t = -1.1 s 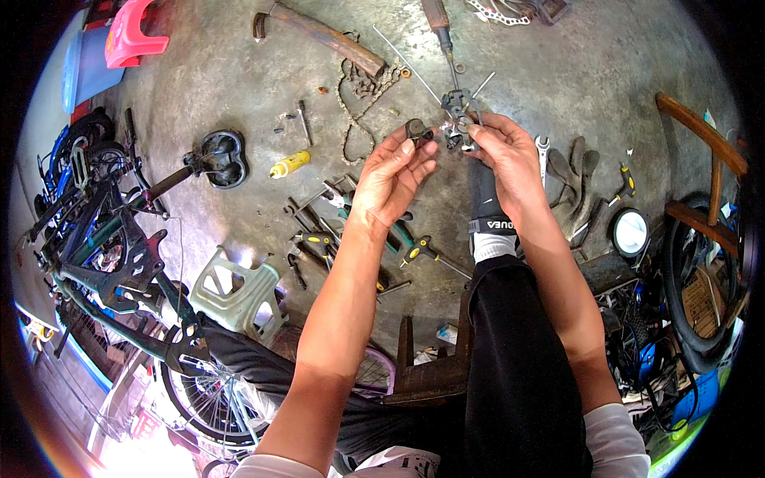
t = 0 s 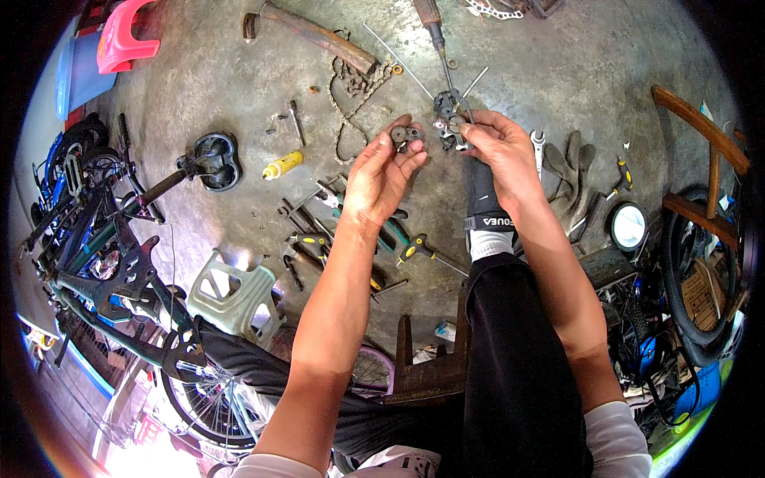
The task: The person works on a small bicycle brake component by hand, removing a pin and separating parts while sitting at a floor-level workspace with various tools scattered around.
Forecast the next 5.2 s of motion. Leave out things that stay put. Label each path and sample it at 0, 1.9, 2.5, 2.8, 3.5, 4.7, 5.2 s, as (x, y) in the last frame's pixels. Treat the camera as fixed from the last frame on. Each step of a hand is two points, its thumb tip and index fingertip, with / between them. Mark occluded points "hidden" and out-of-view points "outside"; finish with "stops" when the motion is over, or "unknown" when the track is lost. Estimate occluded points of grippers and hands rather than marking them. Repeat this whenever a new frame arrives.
black brake caliper body: (449, 117) (452, 114) (450, 115) (461, 106) (461, 92) stops
round black caliper cap with lever arm: (403, 136) (401, 136) (407, 133) (407, 128) (439, 126) (442, 119) (440, 118)
left hand: (386, 136)/(406, 120) (376, 144)/(398, 118) (380, 138)/(401, 114) (382, 132)/(405, 114) (414, 127)/(440, 126) (425, 120)/(447, 123) (423, 119)/(448, 120)
right hand: (466, 127)/(465, 119) (468, 124)/(467, 115) (465, 125)/(464, 115) (475, 116)/(475, 105) (478, 104)/(468, 96) (473, 101)/(466, 91) (469, 102)/(465, 89)

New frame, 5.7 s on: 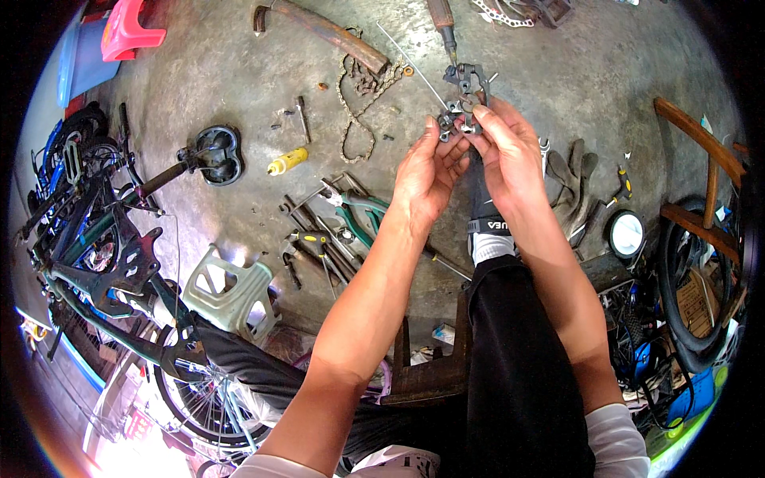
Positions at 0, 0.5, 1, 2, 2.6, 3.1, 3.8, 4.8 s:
black brake caliper body: (469, 96) (472, 93) (491, 92) (486, 103) (473, 100) (471, 102) stops
round black caliper cap with lever arm: (446, 122) (448, 121) (448, 122) (436, 121) (423, 114) (425, 109) (454, 114) (451, 115)
left hand: (429, 120)/(454, 125) (433, 122)/(453, 124) (432, 121)/(450, 121) (421, 120)/(436, 115) (410, 123)/(420, 110) (422, 121)/(419, 108) (455, 130)/(443, 104) (450, 130)/(436, 105)
right hand: (481, 109)/(474, 99) (484, 109)/(476, 97) (503, 109)/(496, 96) (496, 115)/(494, 105) (486, 113)/(484, 103) (481, 115)/(484, 105) (476, 118)/(478, 109) (475, 116)/(476, 108)

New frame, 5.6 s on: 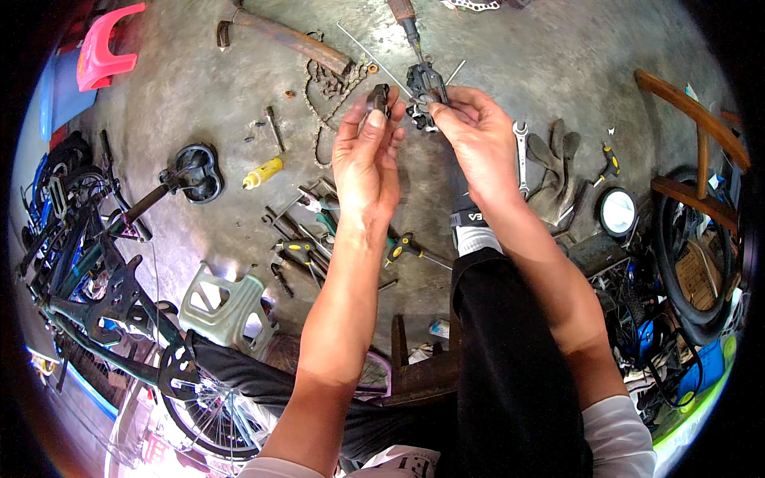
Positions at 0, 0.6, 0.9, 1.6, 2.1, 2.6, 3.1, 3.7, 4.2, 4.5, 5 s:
black brake caliper body: (427, 93) (425, 94) (426, 95) (425, 93) (426, 94) (426, 95) (428, 93) (429, 93) (419, 95) (398, 75) (370, 30)
round black caliper cap with lever arm: (379, 100) (410, 107) (413, 108) (414, 108) (415, 108) (414, 108) (416, 106) (419, 106) (399, 100) (364, 79) (315, 34)
left hand: (378, 117)/(372, 101) (415, 123)/(396, 98) (418, 125)/(401, 100) (418, 125)/(402, 101) (419, 125)/(401, 101) (419, 123)/(401, 100) (421, 121)/(404, 99) (420, 120)/(411, 101) (407, 118)/(386, 94) (374, 98)/(347, 71) (311, 62)/(292, 30)
right hand: (433, 108)/(439, 93) (433, 109)/(436, 96) (432, 109)/(435, 96) (431, 110)/(436, 96) (432, 110)/(435, 97) (432, 110)/(436, 96) (436, 108)/(438, 95) (442, 107)/(441, 95) (445, 103)/(433, 92) (425, 84)/(410, 75) (391, 35)/(377, 30)

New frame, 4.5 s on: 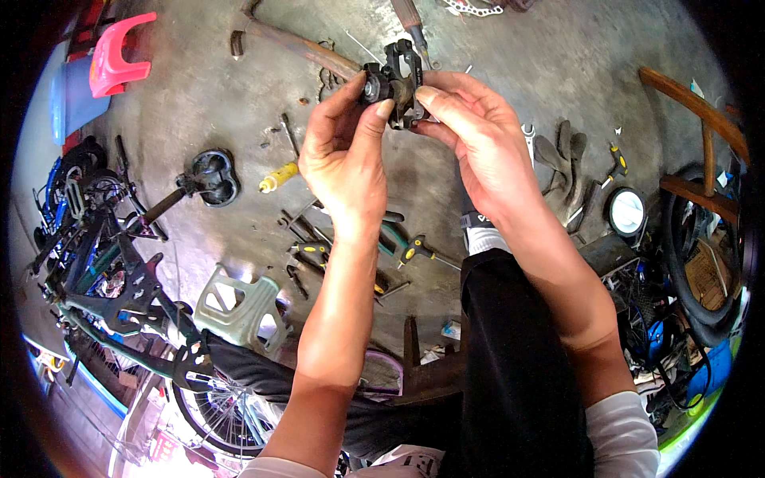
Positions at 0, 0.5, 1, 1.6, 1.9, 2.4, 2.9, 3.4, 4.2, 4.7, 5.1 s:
black brake caliper body: (405, 84) (377, 43) (375, 8) (373, 16) (375, 17) (378, 19) (380, 17) (388, 23) (427, 53) (431, 62) (437, 67)
round black caliper cap with lever arm: (374, 87) (326, 47) (309, 20) (311, 20) (315, 23) (318, 25) (318, 25) (333, 28) (406, 65) (416, 72) (424, 77)
left hand: (384, 106)/(358, 80) (323, 73)/(305, 43) (299, 49)/(291, 18) (303, 47)/(296, 17) (307, 49)/(296, 20) (312, 52)/(299, 22) (314, 50)/(299, 22) (337, 53)/(312, 24) (398, 99)/(393, 69) (408, 107)/(405, 82) (417, 115)/(415, 84)
right hand: (431, 92)/(417, 82) (395, 48)/(383, 42) (389, 12)/(375, 14) (390, 21)/(375, 17) (395, 20)/(377, 19) (395, 20)/(380, 21) (397, 19)/(383, 21) (410, 28)/(392, 26) (416, 76)/(428, 63) (418, 93)/(435, 68) (428, 98)/(440, 72)

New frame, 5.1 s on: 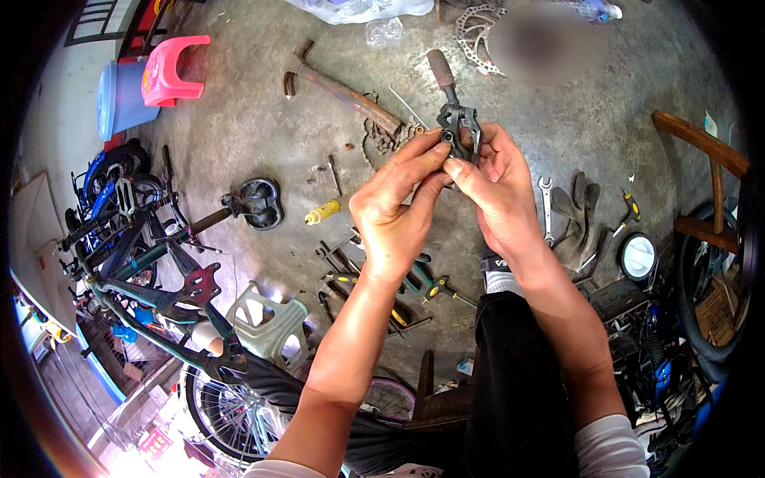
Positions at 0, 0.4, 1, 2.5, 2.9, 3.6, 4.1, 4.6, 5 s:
black brake caliper body: (460, 135) (474, 138) (478, 149) (476, 160) (488, 158) (547, 191) (503, 196) (500, 189) (498, 184)
round black caliper cap with lever arm: (449, 143) (465, 144) (462, 167) (464, 174) (474, 172) (534, 225) (495, 218) (493, 207) (488, 201)
left hand: (443, 175)/(441, 150) (458, 178)/(459, 152) (466, 183)/(432, 127) (449, 182)/(447, 169) (450, 186)/(440, 164) (451, 272)/(445, 253) (426, 284)/(418, 272) (405, 196)/(401, 184) (416, 200)/(410, 195)
right hand: (451, 162)/(463, 139) (467, 160)/(474, 138) (477, 166)/(481, 144) (479, 171)/(475, 153) (504, 162)/(482, 140) (572, 204)/(528, 168) (532, 203)/(497, 173) (524, 197)/(496, 165) (514, 194)/(493, 167)

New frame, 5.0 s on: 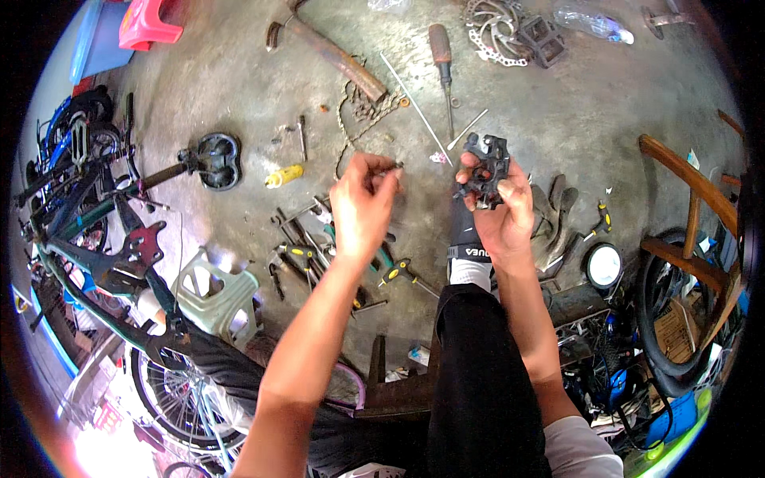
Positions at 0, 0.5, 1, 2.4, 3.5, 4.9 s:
black brake caliper body: (486, 170) (488, 154) (490, 153) (482, 151) stops
round black caliper cap with lever arm: (473, 185) (474, 171) (476, 169) (471, 165) stops
small dark bolt: (396, 166) (450, 173) (464, 173) (460, 167) (460, 168) hidden
left hand: (392, 174)/(385, 168) (449, 185)/(438, 166) (462, 181)/(450, 173) (456, 176)/(448, 163) (459, 177)/(455, 158) (456, 174)/(454, 159)
right hand: (504, 183)/(483, 151) (491, 170)/(492, 140) (484, 166)/(495, 142) (477, 165)/(487, 142) stops

